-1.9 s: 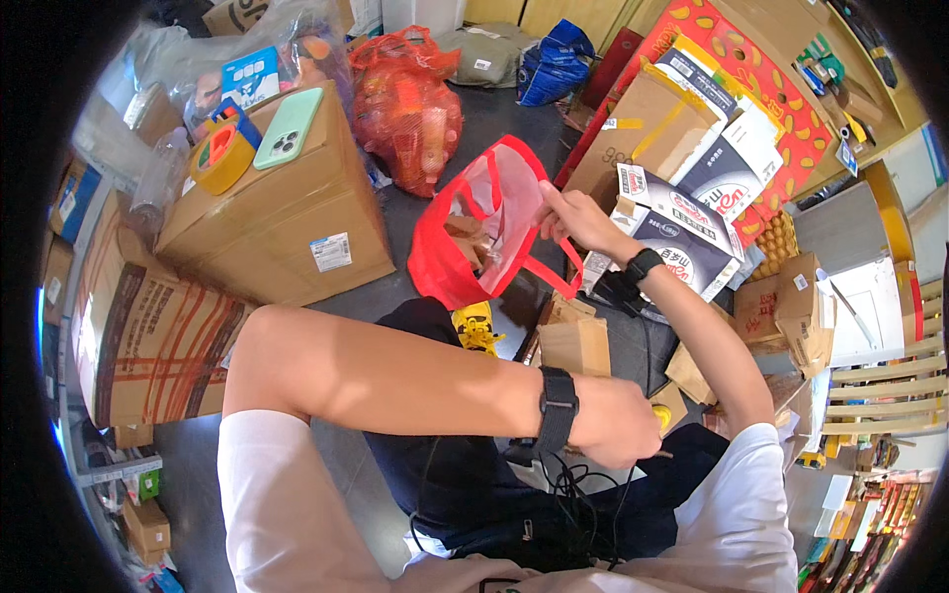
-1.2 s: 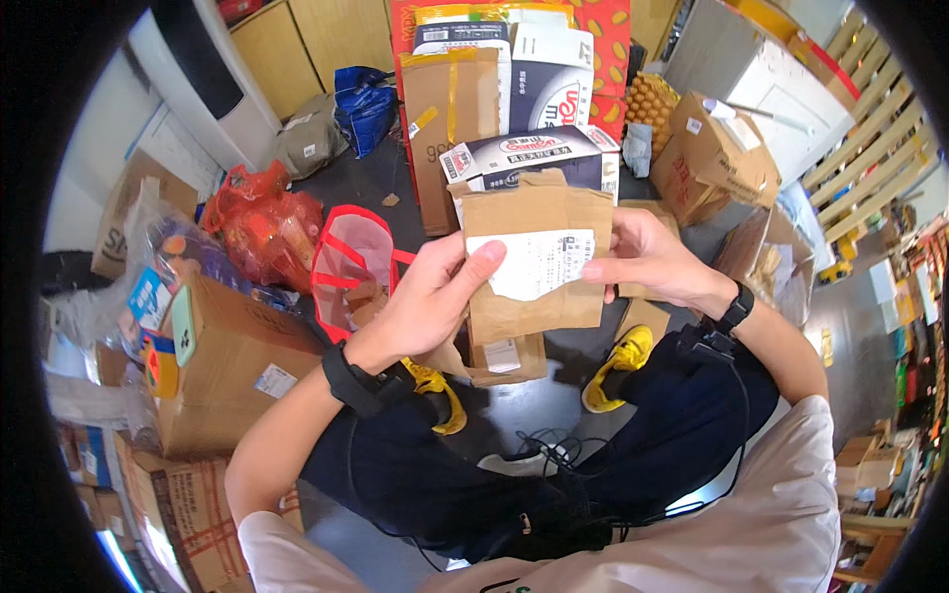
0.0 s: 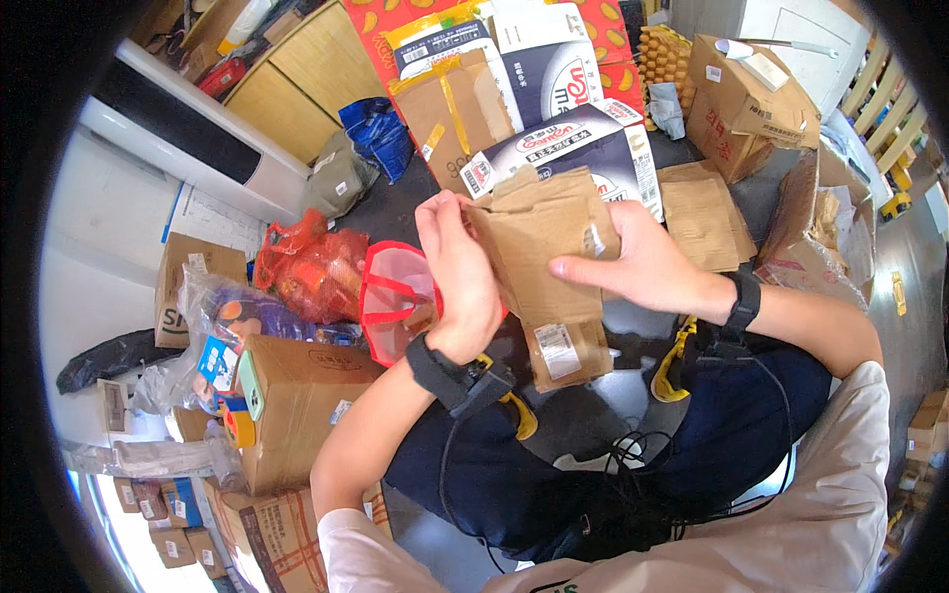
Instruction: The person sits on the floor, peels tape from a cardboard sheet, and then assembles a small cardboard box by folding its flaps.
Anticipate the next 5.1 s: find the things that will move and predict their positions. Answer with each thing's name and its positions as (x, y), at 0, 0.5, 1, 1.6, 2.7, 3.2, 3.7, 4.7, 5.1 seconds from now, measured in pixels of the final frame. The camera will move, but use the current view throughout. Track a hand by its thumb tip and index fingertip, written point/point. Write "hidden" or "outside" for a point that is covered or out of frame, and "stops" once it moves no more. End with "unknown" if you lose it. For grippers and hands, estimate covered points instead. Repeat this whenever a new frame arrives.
plain brown cardboard sheet: (546, 249) (585, 233) (574, 251) (577, 297) (535, 275) (556, 229) (563, 205) (623, 239) (614, 269)
flattened cardboard box with torn white label: (534, 185) (571, 158) (569, 170) (567, 220) (505, 194) hidden hidden (581, 116) (581, 160)
left hand: (440, 195)/(456, 202) (544, 236)/(556, 218) (548, 263)/(530, 234) (561, 307)/(548, 257) (533, 292)/(535, 258) (454, 247)/(539, 261) (526, 297)/(532, 334) (569, 355)/(547, 356) (563, 355)/(539, 357)
right hand: (560, 278)/(548, 234) (600, 246)/(586, 203) (593, 269)/(573, 238) (606, 309)/(581, 272) (619, 331)/(644, 327) (629, 271)/(628, 283) (639, 248)/(633, 307) (603, 367)/(588, 351) (585, 368)/(574, 346)

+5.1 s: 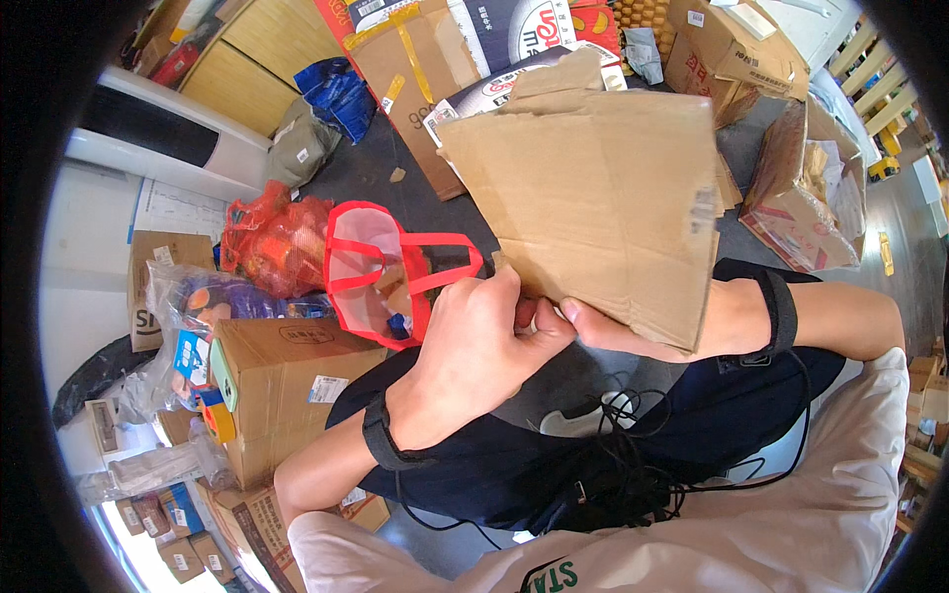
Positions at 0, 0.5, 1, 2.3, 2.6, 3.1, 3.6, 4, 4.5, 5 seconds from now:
plain brown cardboard sheet: (601, 208) (578, 197) (598, 160) (600, 166) (603, 166) (606, 159) (603, 163) (599, 158) (598, 140) (589, 163)
flattened cardboard box with torn white label: (556, 82) (536, 84) hidden hidden hidden hidden hidden hidden hidden hidden
left hand: (545, 309)/(518, 313) (530, 303)/(506, 315) (535, 286)/(518, 274) (533, 291)/(522, 265) (511, 280)/(510, 265) (531, 282)/(518, 265) (528, 290)/(527, 275) (537, 291)/(528, 288) (525, 278)/(514, 271) (541, 280)/(520, 285)
right hand: (572, 324)/(558, 299) (565, 314)/(553, 287) (583, 286)/(564, 264) (582, 297)/(557, 268) (577, 300)/(553, 273) (589, 295)/(567, 274) (593, 294)/(568, 267) (592, 280)/(624, 305) (593, 274)/(601, 289) (591, 297)/(580, 281)

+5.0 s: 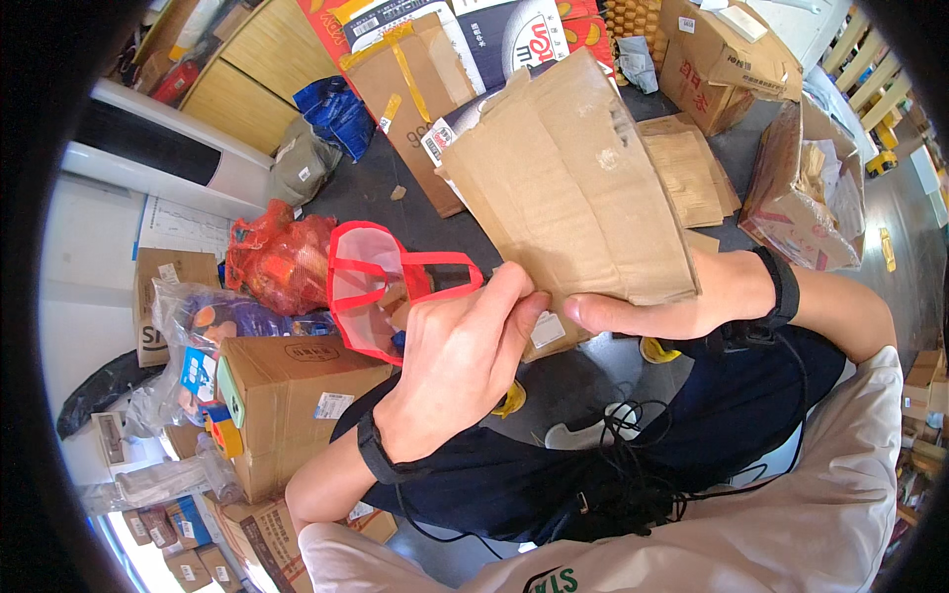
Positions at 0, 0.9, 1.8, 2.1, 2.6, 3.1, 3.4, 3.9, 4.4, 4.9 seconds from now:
plain brown cardboard sheet: (575, 185) (576, 174) (577, 179) (581, 176) (570, 232) (574, 279) (596, 294) (626, 302) (665, 291) (681, 277)
flattened cardboard box with torn white label: hidden hidden (462, 235) (464, 235) (482, 314) hidden hidden hidden (660, 381) (603, 308)
strip of clear tape: hidden hidden hidden hidden (555, 346) (542, 384) (531, 394) (505, 402) (513, 399) (524, 387)
left hand: (533, 301)/(512, 307) (523, 294)/(509, 333) (544, 303)/(536, 332) (544, 310)/(530, 346) (543, 359)/(528, 397) (522, 393)/(495, 410) (503, 406)/(469, 419) (463, 417)/(426, 427) (449, 415)/(414, 427) (443, 412)/(411, 425)
right hand: (578, 319)/(569, 302) (587, 296)/(619, 322) (557, 322)/(604, 342) (554, 313)/(607, 343) (584, 365)/(630, 376) (624, 376)/(640, 391) (662, 374)/(688, 383) (698, 367)/(696, 379) (737, 353)/(755, 361) (745, 335)/(771, 336)

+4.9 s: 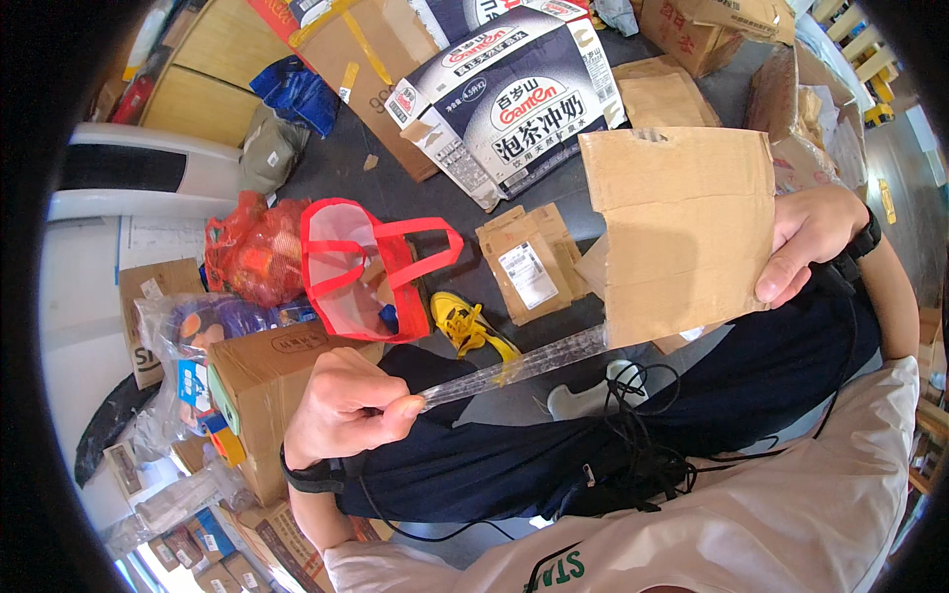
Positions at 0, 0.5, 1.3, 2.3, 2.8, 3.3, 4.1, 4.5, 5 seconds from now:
plain brown cardboard sheet: (685, 230) (711, 112) (680, 119) (677, 127) (678, 130) stops
flattened cardboard box with torn white label: (596, 270) (680, 188) (651, 200) (649, 205) (651, 206) stops
strip of clear tape: (512, 369) (290, 242) (330, 254) (316, 255) (350, 365) (355, 364) (349, 277) (356, 304) hidden
left hand: (423, 408)/(391, 425) (274, 316)/(295, 345) (299, 314)/(326, 313) (333, 313)/(343, 308) (313, 306)/(303, 337) (311, 306)/(333, 330) (329, 305)/(329, 272) (325, 309)/(328, 326) (289, 299)/(301, 336)
right hand: (763, 299)/(790, 300) (754, 192)/(744, 191) (721, 207)/(726, 214) (714, 211)/(737, 227) (715, 217)/(738, 229) (714, 220)/(737, 235) (712, 219)/(739, 236) (713, 220)/(736, 235) (711, 221)/(730, 234)

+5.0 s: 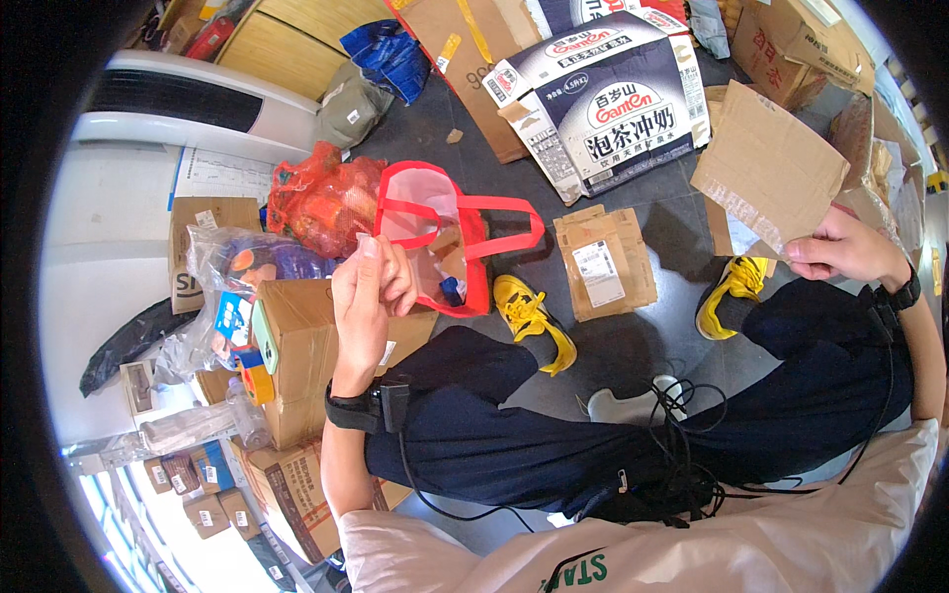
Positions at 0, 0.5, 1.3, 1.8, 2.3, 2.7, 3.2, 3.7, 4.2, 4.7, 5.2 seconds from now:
plain brown cardboard sheet: (770, 166) (769, 168) (770, 168) (772, 168) (755, 172) (771, 142) (769, 151) (768, 156) (728, 133) (663, 62) (786, 25)
flattened cardboard box with torn white label: (737, 233) (737, 234) (737, 234) (738, 234) (728, 244) (722, 214) (720, 228) (724, 234) (672, 232) (592, 169) (596, 196)
left hand: (381, 241)/(384, 281) (415, 267)/(424, 268) (432, 260)/(451, 227) (409, 245)/(419, 225) (392, 241)/(416, 224) (402, 223)/(414, 201) (374, 236)/(374, 236) (373, 241)/(375, 237) (576, 219)/(579, 163) (576, 189)/(570, 149) (511, 163)/(553, 159)
right hand: (791, 252)/(804, 268) (790, 252)/(807, 271) (790, 252)/(808, 273) (790, 251)/(805, 271) (779, 253)/(805, 281) (796, 235)/(808, 269) (797, 247)/(804, 278) (800, 251)/(808, 277) (784, 250)/(773, 274) (731, 164)/(717, 163) (800, 93)/(776, 62)

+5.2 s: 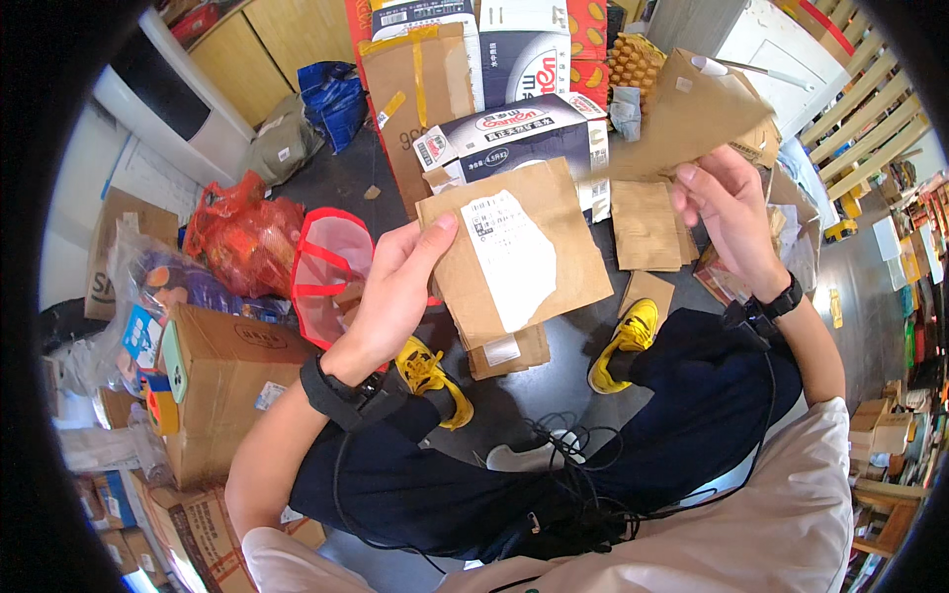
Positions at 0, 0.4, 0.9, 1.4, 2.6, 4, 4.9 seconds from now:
plain brown cardboard sheet: (690, 119) hidden hidden hidden (662, 184) stops
flattened cardboard box with torn white label: (513, 252) (608, 270) (599, 264) (601, 265) (588, 296) (555, 269) (546, 225)
left hand: (449, 217)/(480, 219) (484, 230)/(524, 253) (477, 227)/(541, 236) (481, 238)/(527, 247) (520, 309)/(527, 286) (528, 250)/(533, 235) (537, 264)/(538, 262)
right hand: (689, 171)/(674, 148) (660, 208)/(660, 174) (647, 208)/(649, 174) (646, 214)/(651, 179) (640, 274)/(639, 248) (601, 264)/(607, 274) (607, 262)/(603, 299)

